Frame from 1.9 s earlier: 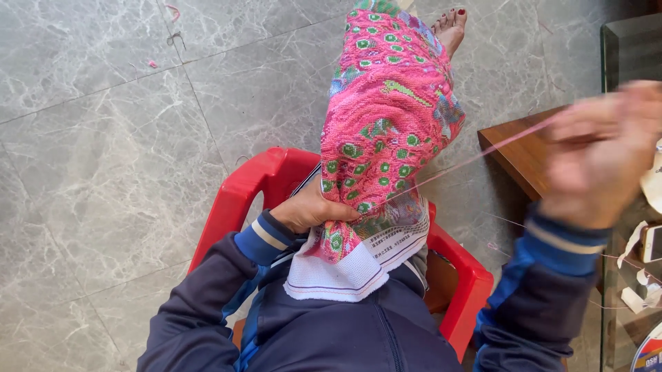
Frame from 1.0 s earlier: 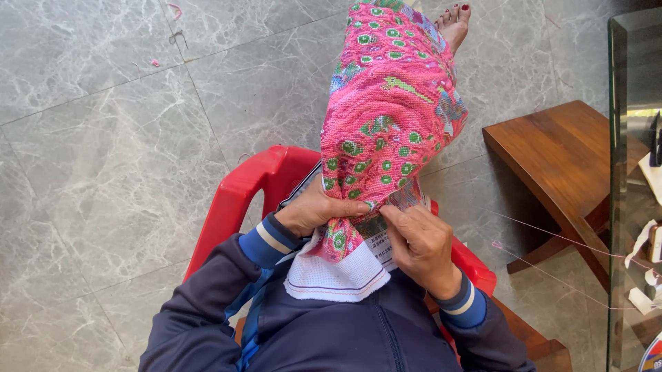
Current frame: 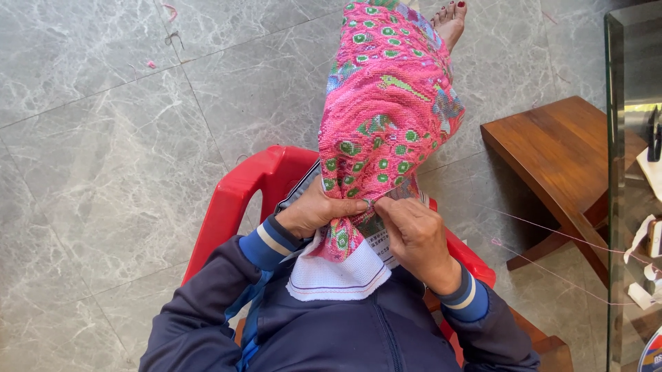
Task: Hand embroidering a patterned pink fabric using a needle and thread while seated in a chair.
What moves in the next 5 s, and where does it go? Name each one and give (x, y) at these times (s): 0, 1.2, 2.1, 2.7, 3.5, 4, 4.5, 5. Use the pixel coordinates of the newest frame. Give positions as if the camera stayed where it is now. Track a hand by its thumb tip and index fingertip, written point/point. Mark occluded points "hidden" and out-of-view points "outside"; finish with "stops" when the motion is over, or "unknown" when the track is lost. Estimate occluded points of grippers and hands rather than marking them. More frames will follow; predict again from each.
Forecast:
needle with pink thread: (374, 203) (435, 293) (380, 215) (378, 212) (380, 211) (383, 211) (386, 213) (380, 208)
left hand: (374, 207)/(373, 178) (367, 210)/(373, 177) (376, 212)/(376, 180) (377, 213)/(377, 180) (380, 208)/(378, 182) (379, 205)/(380, 182) (383, 216)/(381, 186) (384, 218)/(379, 184)
right hand: (380, 209)/(373, 208) (435, 291)/(425, 279) (388, 222)/(382, 216) (390, 220)/(383, 215) (391, 220)/(385, 215) (388, 217)/(386, 218) (392, 216)/(395, 216) (384, 206)/(386, 206)

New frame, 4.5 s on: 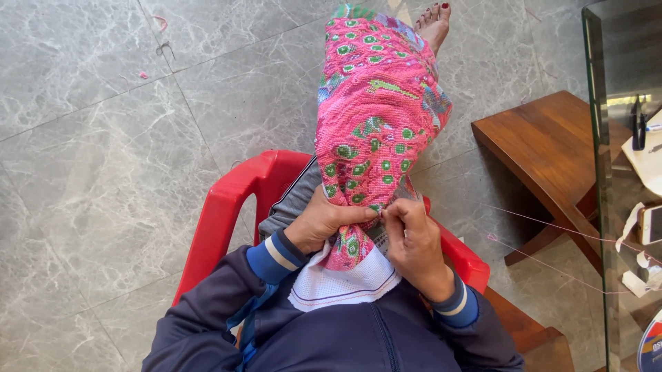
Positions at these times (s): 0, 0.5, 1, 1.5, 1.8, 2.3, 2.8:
needle with pink thread: (381, 211) (375, 206) (461, 119) (423, 166) (389, 188) (391, 185) (380, 189)
left hand: (378, 214)/(374, 184) (378, 216)/(373, 183) (349, 205)/(355, 168) (362, 207)/(361, 167) (362, 203)/(360, 169) (362, 203)/(361, 167) (364, 201)/(362, 173)
right hand: (387, 213)/(390, 213) (379, 204)/(381, 204) (571, 46)/(561, 69) (406, 193)/(402, 194) (373, 210)/(368, 204) (375, 209)/(369, 203) (373, 203)/(367, 201)

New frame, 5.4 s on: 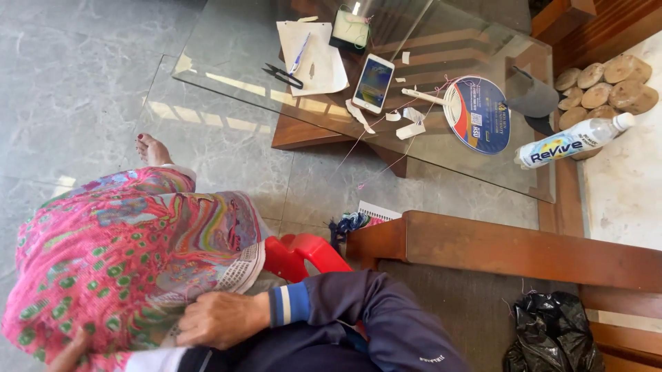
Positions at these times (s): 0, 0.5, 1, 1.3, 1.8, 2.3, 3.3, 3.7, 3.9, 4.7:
pink patterned embroidery fabric: (129, 263) (98, 222) (135, 265) (135, 278) (140, 279) (132, 286) (133, 296) (123, 302) (118, 305) (116, 306)
needle with pink thread: hidden hidden hidden hidden (199, 286) (169, 317) (205, 284) (185, 326) stops
right hand: (189, 344)/(175, 341) (111, 301)/(101, 300) (227, 311)/(240, 316) (247, 319)/(257, 307) (227, 288)/(221, 288) (183, 315)/(172, 323) (222, 271)/(212, 278) (197, 322)/(186, 328) (196, 322)/(185, 327) (198, 319)/(193, 323)

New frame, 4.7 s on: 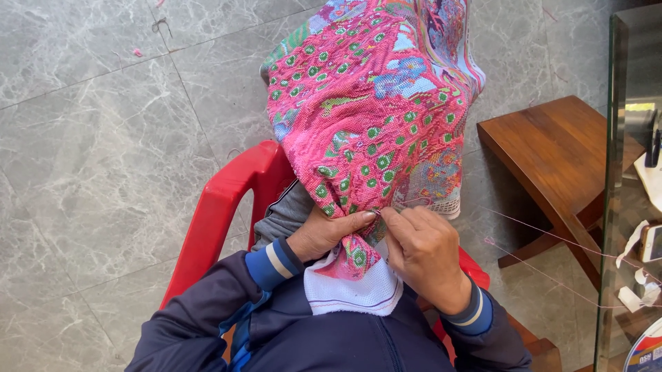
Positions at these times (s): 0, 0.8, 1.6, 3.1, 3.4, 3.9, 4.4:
needle with pink thread: (378, 211) (378, 211) (379, 207) (372, 214) (363, 210) (538, 128) (424, 191)
left hand: (376, 208)/(376, 189) (376, 209)/(376, 188) (373, 206)/(373, 184) (377, 218)/(376, 188) (374, 217)/(373, 185) (372, 222)/(370, 185) (373, 214)/(373, 190)
right hand: (391, 219)/(385, 216) (391, 218)/(382, 214) (388, 209)/(379, 212) (379, 213)/(377, 206) (369, 210)/(368, 205) outside/(657, 113) (401, 211)/(389, 207)

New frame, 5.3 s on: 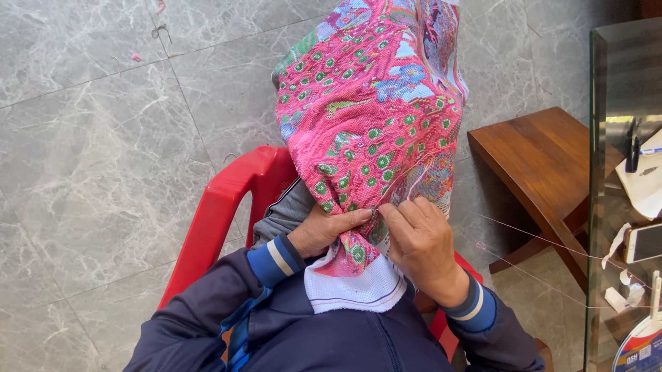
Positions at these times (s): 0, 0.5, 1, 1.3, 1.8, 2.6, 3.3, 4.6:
needle with pink thread: (405, 194) (390, 193) (398, 188) (403, 195) (425, 281) (384, 214) (380, 215) (388, 210)
left hand: (373, 210)/(374, 186) (370, 211)/(373, 190) (375, 218)/(375, 191) (374, 221)/(374, 192) (372, 222)/(371, 183) (375, 220)/(378, 196) (377, 219)/(379, 197) (375, 224)/(377, 198)
right hand: (390, 214)/(382, 209) (388, 207)/(378, 207) (389, 211)/(381, 207) (380, 221)/(375, 212) (461, 329)/(459, 338) (391, 220)/(385, 214) (394, 221)/(387, 216) (389, 213)/(386, 213)

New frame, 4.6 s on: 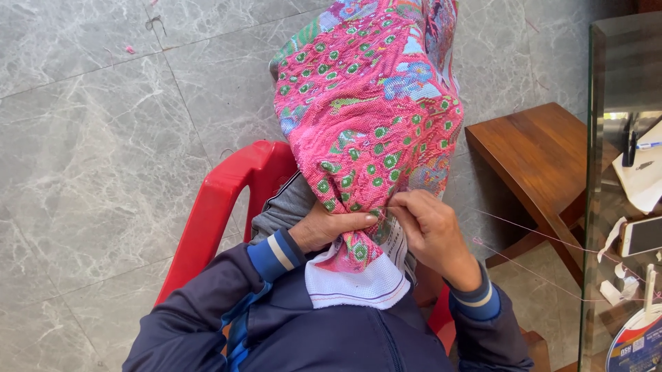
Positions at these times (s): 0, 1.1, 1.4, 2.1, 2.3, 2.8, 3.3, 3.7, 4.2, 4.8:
needle with pink thread: (389, 204) (493, 82) (431, 167) (412, 188) (413, 189) (411, 189) (406, 189) (402, 188) (404, 190) (406, 193)
right hand: (390, 207)/(387, 207) (633, 3)/(599, 36) (407, 201)/(401, 197) (395, 213)/(385, 206) (395, 214)/(384, 207) (392, 215)/(383, 209) (389, 218)/(384, 210) (384, 215)/(380, 208) (397, 212)/(391, 210) (391, 218)/(385, 212)

